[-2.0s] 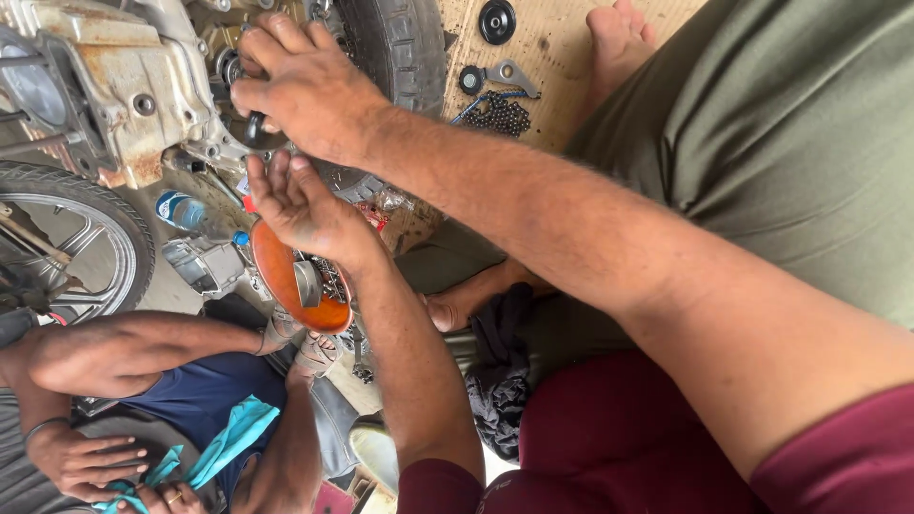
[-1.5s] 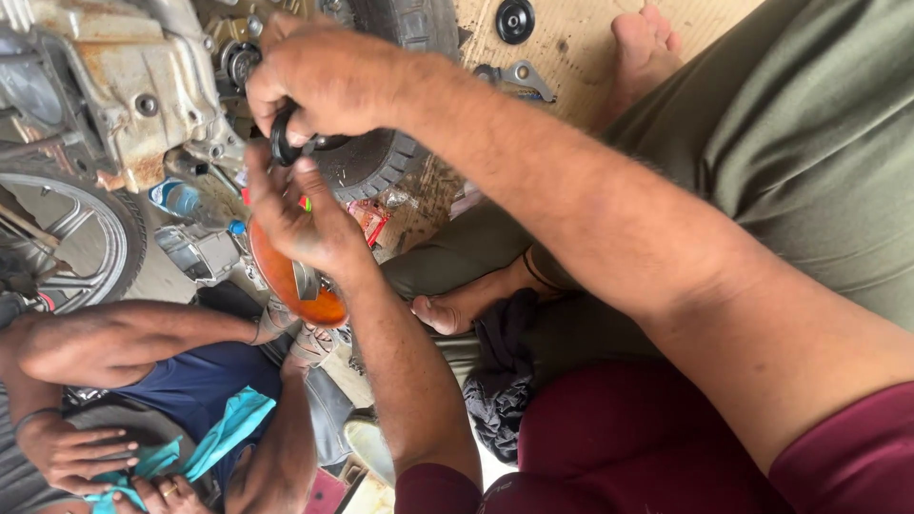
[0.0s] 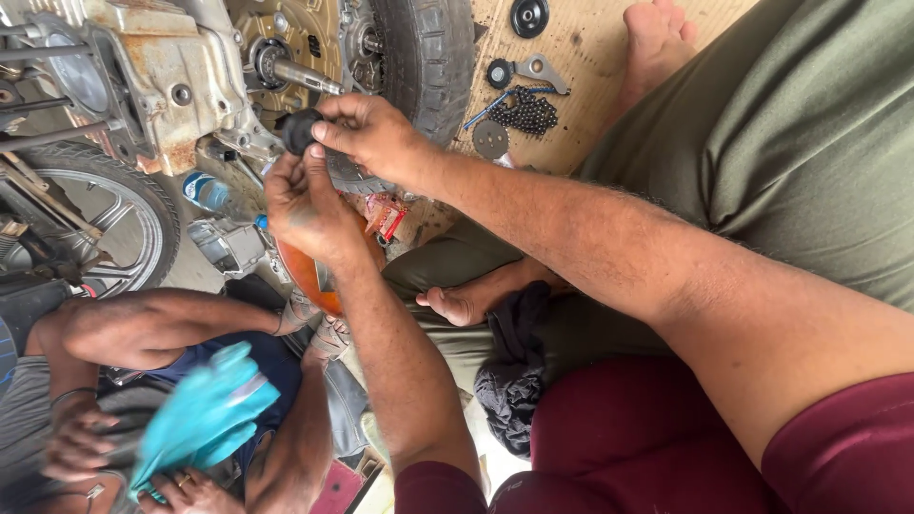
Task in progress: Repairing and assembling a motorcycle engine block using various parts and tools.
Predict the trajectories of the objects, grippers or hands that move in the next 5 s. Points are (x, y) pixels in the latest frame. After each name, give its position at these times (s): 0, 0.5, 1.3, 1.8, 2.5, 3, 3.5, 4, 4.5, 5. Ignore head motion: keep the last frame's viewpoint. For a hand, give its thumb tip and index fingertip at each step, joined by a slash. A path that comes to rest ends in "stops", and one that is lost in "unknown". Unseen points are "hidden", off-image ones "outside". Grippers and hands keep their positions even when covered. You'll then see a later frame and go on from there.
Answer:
black rubber roller wheel: (300, 131) (287, 107) (312, 118) (314, 112) (298, 107) (286, 104) hidden hidden hidden (289, 116)
left hand: (311, 149)/(301, 147) (293, 155)/(263, 130) (259, 92)/(232, 80) (269, 68)/(241, 64) (218, 41)/(197, 29) (219, 54)/(207, 46) (228, 60)/(208, 48) (237, 56)/(203, 59) (258, 83)/(246, 68) (339, 257)/(326, 251)
right hand: (317, 128)/(314, 123) (299, 101)/(290, 86) (299, 99)/(298, 87) (295, 88)/(293, 74) (318, 111)/(311, 78) (289, 121)/(277, 92) (293, 128)/(278, 113) (290, 115)/(280, 105) (291, 117)/(282, 108) (295, 133)/(288, 113)

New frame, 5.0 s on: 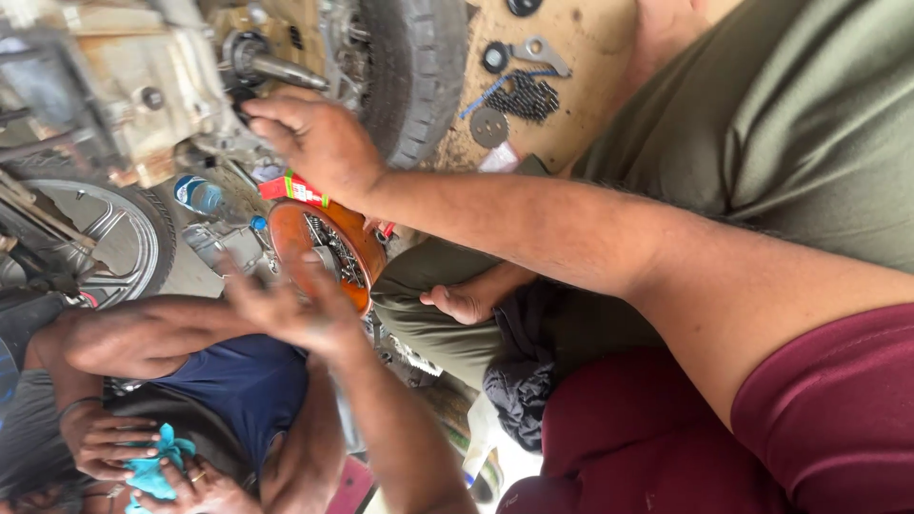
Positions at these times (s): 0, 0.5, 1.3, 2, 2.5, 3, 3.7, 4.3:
black rubber roller wheel: (246, 109) hidden hidden (245, 135) (240, 136) (245, 133) (255, 144) hidden
left hand: (305, 255)/(292, 249) (359, 239)/(342, 234) (353, 237)/(337, 229) (352, 232)/(338, 226) (353, 233)/(338, 225) (355, 232)/(340, 224) (359, 230)/(345, 223) (362, 227)/(348, 221)
right hand: (254, 126)/(245, 105) (255, 145)/(250, 132) (247, 147)/(236, 124) (238, 127)/(263, 150) (241, 142)/(248, 136) (246, 131)/(271, 157) (245, 124)/(278, 160) (240, 141)/(261, 157)

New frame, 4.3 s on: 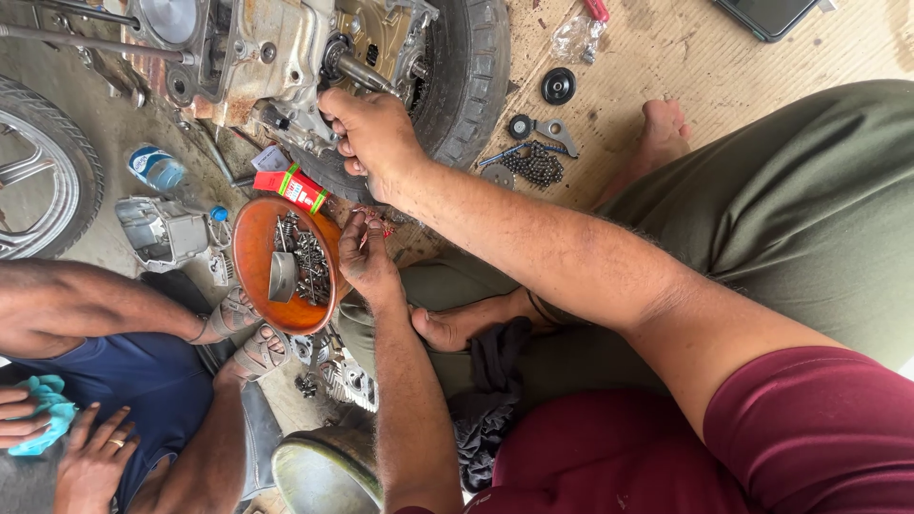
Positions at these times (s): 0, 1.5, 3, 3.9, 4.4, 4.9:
left hand: (375, 223)/(361, 213) (377, 223)/(364, 212) (378, 224)/(365, 213) (377, 231)/(368, 221) (381, 226)/(369, 218) (393, 220)/(383, 212)

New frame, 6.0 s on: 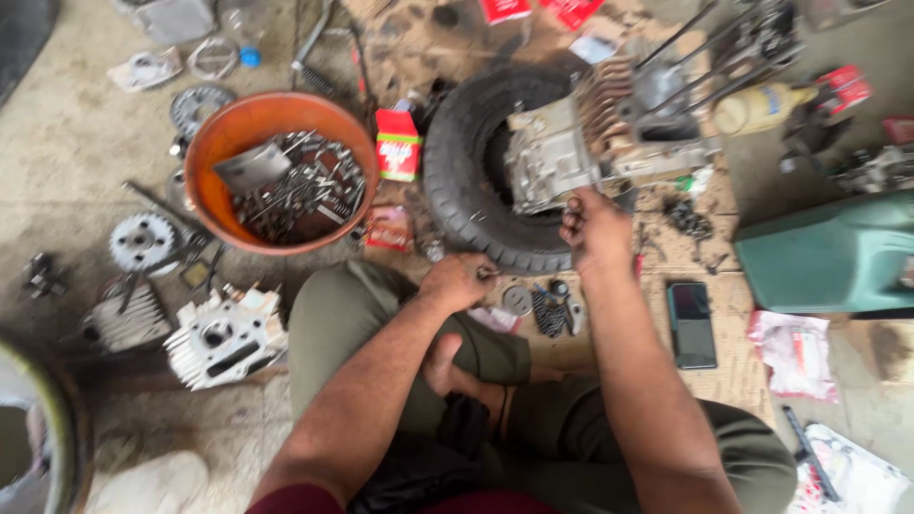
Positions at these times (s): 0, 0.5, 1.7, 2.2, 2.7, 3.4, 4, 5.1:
right hand: (587, 187)/(578, 195) (582, 191)/(598, 191) (591, 196)/(593, 203) (589, 194)/(596, 201) (586, 191)/(597, 196) stops

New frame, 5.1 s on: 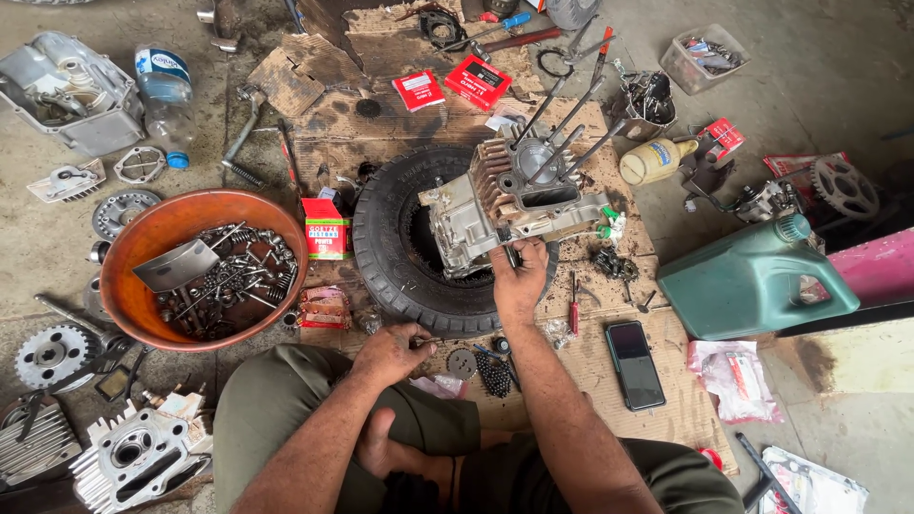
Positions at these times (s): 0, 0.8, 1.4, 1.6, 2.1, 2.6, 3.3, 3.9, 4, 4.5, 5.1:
small metal bolt: (426, 341) (424, 340) (428, 339) (429, 338) (428, 340) (426, 340) (423, 338) (414, 334) (411, 334) (402, 323) (404, 320)
left hand: (435, 350)/(426, 339) (435, 349)/(426, 337) (438, 348)/(430, 336) (439, 345)/(430, 334) (439, 347)/(430, 335) (436, 349)/(427, 337) (430, 347)/(422, 338) (428, 344)/(418, 333) (425, 342)/(415, 330) (415, 333)/(406, 319) (416, 329)/(408, 314)
right hand: (494, 249)/(506, 250) (497, 247)/(502, 253) (504, 246)/(508, 253) (500, 246)/(511, 251) (494, 247)/(505, 248) (501, 247)/(502, 251) (500, 246)/(503, 250) (486, 242)/(496, 241) (486, 240)/(494, 241) (487, 236)/(499, 234) (488, 231)/(500, 229)

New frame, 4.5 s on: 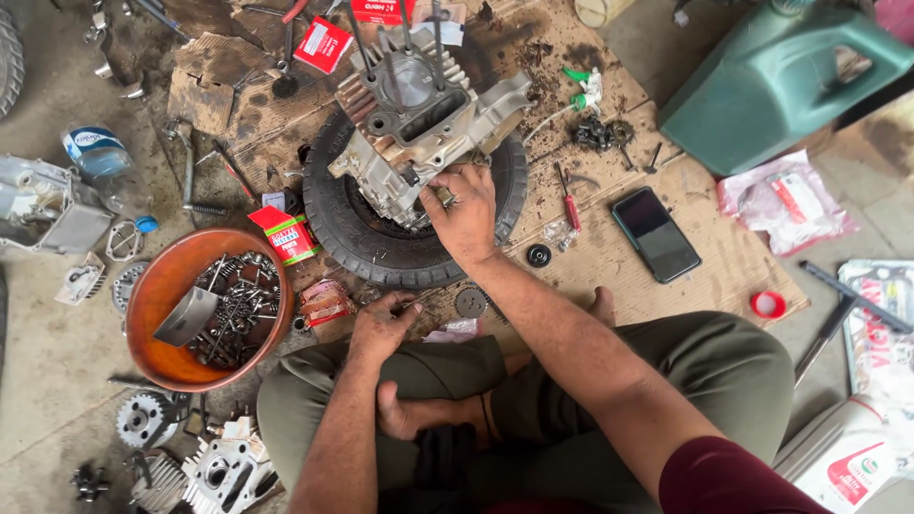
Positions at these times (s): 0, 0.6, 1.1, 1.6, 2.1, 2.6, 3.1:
left hand: (420, 308)/(411, 297) (418, 305)/(409, 293) (415, 310)/(405, 299) (406, 311)/(399, 301) (420, 242)/(372, 210) (411, 198)/(360, 170) (408, 202)/(374, 182)
right hand: (424, 193)/(435, 185) (421, 188)/(432, 180) (418, 189)/(429, 188) (428, 192)/(439, 179) (432, 189)/(452, 174) (430, 197)/(451, 181) (428, 198)/(448, 189)

